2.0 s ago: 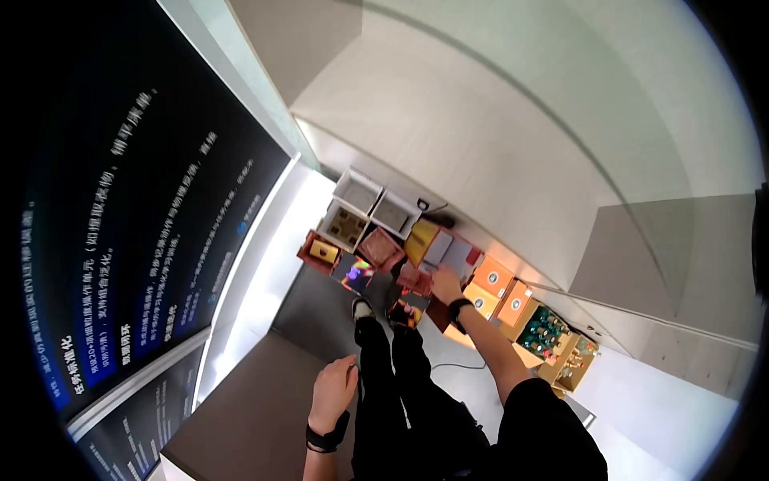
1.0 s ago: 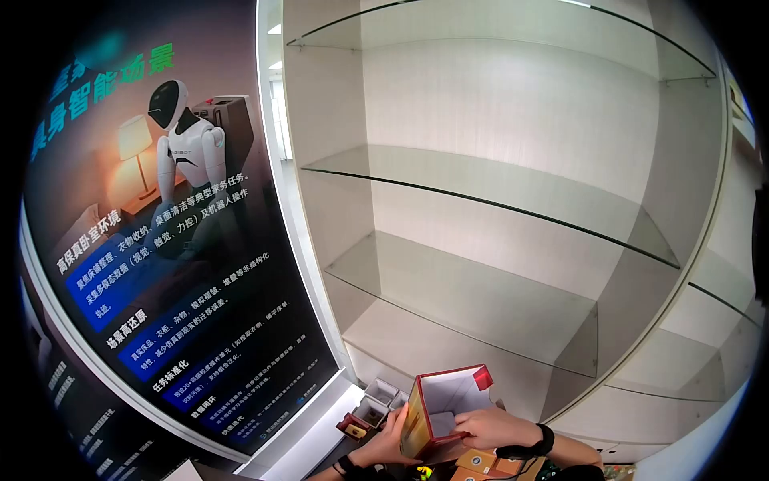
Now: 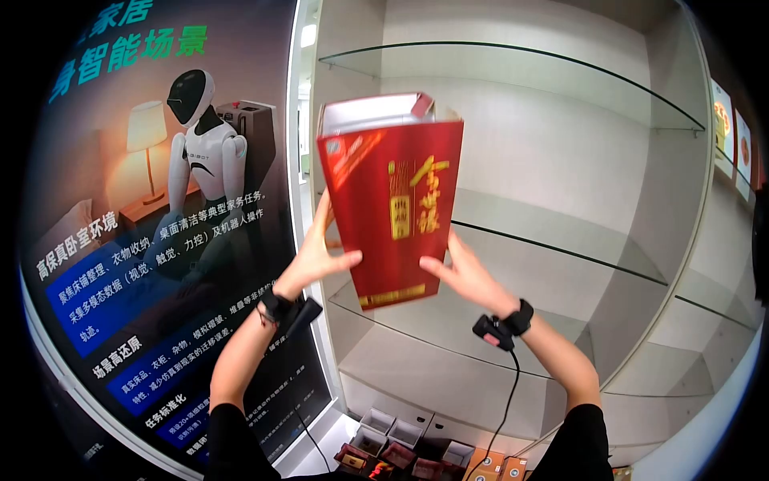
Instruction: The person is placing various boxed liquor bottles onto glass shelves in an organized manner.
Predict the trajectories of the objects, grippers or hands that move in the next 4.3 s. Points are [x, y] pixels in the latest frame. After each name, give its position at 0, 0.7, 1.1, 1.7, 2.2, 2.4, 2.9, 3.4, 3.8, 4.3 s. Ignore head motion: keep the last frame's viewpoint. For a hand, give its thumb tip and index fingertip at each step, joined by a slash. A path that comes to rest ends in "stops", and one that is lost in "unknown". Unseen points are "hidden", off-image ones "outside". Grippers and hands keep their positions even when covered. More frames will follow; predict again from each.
red and gold liquor box with corner stripe: [390, 202] [425, 145] [429, 143] [398, 138] [389, 136] [389, 136] [382, 134] [384, 131] [369, 136] hidden
left hand: [363, 253]/[333, 182] [413, 140]/[398, 115] [419, 171]/[392, 129] [400, 180]/[395, 151] [388, 165]/[380, 151] [387, 165]/[380, 155] [388, 166]/[382, 163] [377, 178]/[378, 171] [316, 302]/[324, 294] [361, 406]/[362, 409]
right hand: [424, 258]/[436, 207] [443, 170]/[467, 134] [440, 179]/[465, 148] [409, 160]/[422, 168] [397, 152]/[409, 162] [396, 150]/[406, 159] [392, 156]/[399, 158] [392, 154]/[399, 153] [368, 154]/[378, 156] [422, 434]/[426, 432]

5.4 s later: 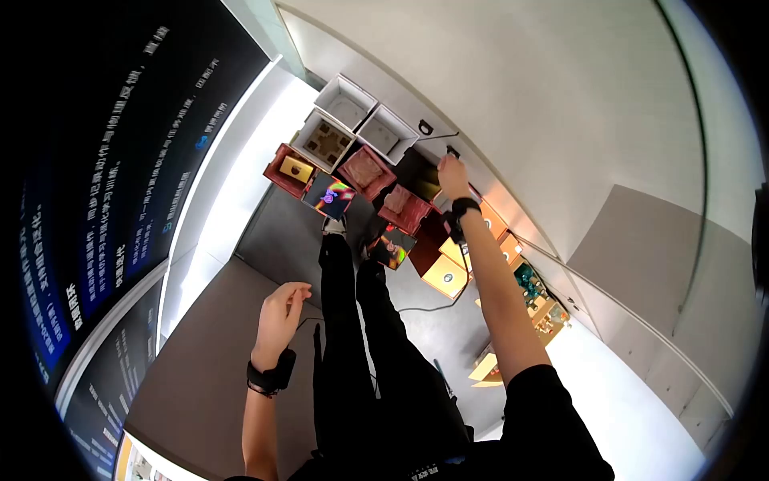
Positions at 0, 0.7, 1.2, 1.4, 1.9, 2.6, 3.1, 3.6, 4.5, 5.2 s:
red and gold liquor box with round sticker: [459, 191] [459, 191] [459, 191] [459, 191] [459, 191] [441, 186] [456, 195] [490, 235] outside hidden
left hand: [299, 287]/[306, 284] [305, 264]/[313, 259] [291, 263]/[298, 258] [297, 261]/[304, 257] [291, 261]/[297, 256] [310, 266]/[313, 263] [318, 273]/[321, 268] [356, 354]/[352, 328] [443, 444]/[558, 453] unknown
right hand: [440, 152]/[442, 159] [415, 131]/[418, 139] [412, 138]/[417, 146] [419, 130]/[424, 137] [424, 166]/[428, 170] [434, 189]/[440, 198] [448, 197]/[449, 211] [495, 260]/[491, 271] [551, 470]/[542, 446] outside/[651, 437]

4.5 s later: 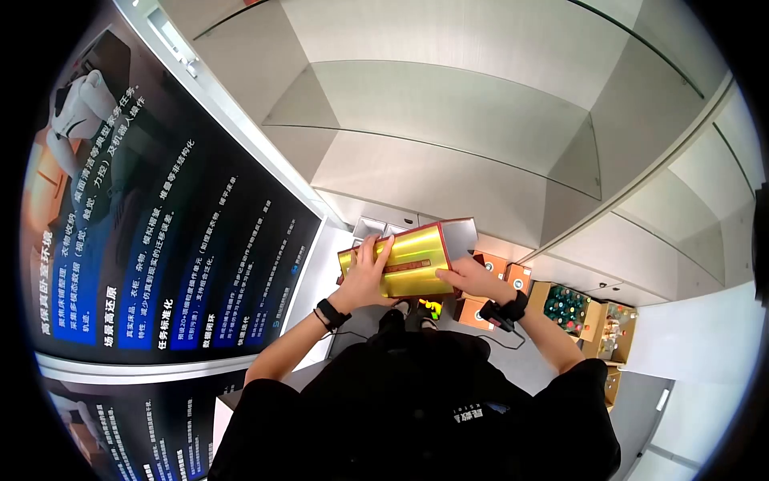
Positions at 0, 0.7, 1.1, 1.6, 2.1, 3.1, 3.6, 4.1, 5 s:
red and gold liquor box with round sticker: [406, 261] [315, 222] [296, 211] outside hidden outside outside outside outside
left hand: [395, 295]/[391, 234] [312, 270]/[286, 207] [304, 263]/[271, 192] [148, 45]/[132, 4] unknown
right hand: [436, 271]/[445, 277] [416, 263]/[409, 202] [361, 255]/[352, 184] unknown

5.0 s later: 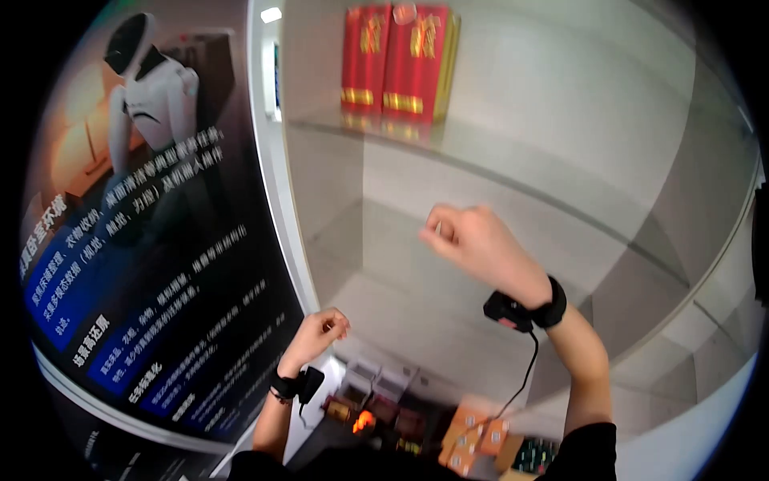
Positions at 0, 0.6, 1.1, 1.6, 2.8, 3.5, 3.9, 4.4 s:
dark red Lang T8 liquor box: [383, 409] [383, 409] [383, 409] [383, 409] [386, 409] [408, 397] [426, 399] [430, 400]
left hand: [344, 320]/[345, 324] [342, 398]/[342, 404] [355, 401]/[355, 406] [340, 430]/[341, 432] [320, 443]/[323, 445] [349, 425]/[344, 417] [395, 428]/[395, 381] [406, 422]/[408, 372]
right hand: [427, 232]/[442, 233] [489, 424]/[490, 429] [455, 422]/[454, 425] [412, 426]/[415, 428] [387, 421]/[389, 424] [422, 415]/[430, 416] [457, 420]/[458, 415] [484, 409]/[482, 398]

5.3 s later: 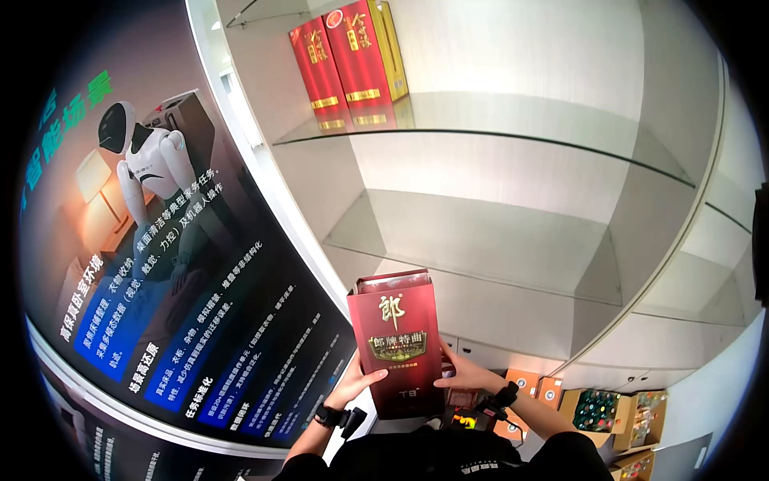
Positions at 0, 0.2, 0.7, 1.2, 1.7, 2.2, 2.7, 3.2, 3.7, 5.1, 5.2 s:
dark red Lang T8 liquor box: [398, 345] [394, 313] [374, 57] [414, 57] [417, 51] [416, 52] [422, 51] [424, 51] [435, 67] stops
left hand: [386, 368]/[376, 336] [379, 343]/[372, 307] [343, 81]/[336, 61] [381, 58]/[364, 60] [396, 73]/[353, 22] [399, 79]/[383, 38] [407, 78]/[399, 61] [413, 79]/[402, 62] [372, 84]/[380, 72] [377, 390]/[378, 391] [373, 395]/[374, 397]
right hand: [434, 381]/[439, 328] [433, 357]/[439, 294] [434, 107]/[448, 24] [446, 83]/[467, 38] [435, 57]/[450, 42] [427, 61]/[444, 61] [426, 59]/[444, 63] [427, 58]/[445, 65] [416, 57]/[426, 56] [484, 405]/[484, 407] [486, 410]/[485, 414]

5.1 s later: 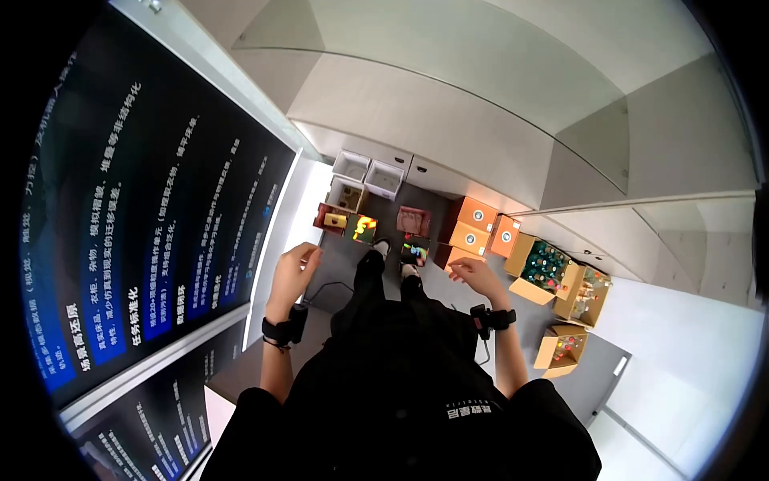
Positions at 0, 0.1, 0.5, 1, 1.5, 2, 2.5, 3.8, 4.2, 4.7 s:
dark red Lang T8 liquor box: [413, 221] [413, 221] [413, 221] [412, 218] [411, 217] [412, 200] [422, 204] [365, 173] hidden hidden
left hand: [317, 249]/[318, 249] [312, 256]/[314, 256] [319, 264]/[320, 264] [323, 301]/[326, 300] [320, 301]/[323, 300] [329, 254]/[317, 234] [379, 241]/[374, 170] [345, 253]/[327, 171] unknown
right hand: [453, 263]/[451, 263] [451, 264]/[449, 268] [425, 234]/[427, 238] [397, 220]/[400, 226] [400, 216]/[403, 220] [422, 201]/[430, 207] [463, 222]/[473, 234] [422, 250]/[437, 158] unknown

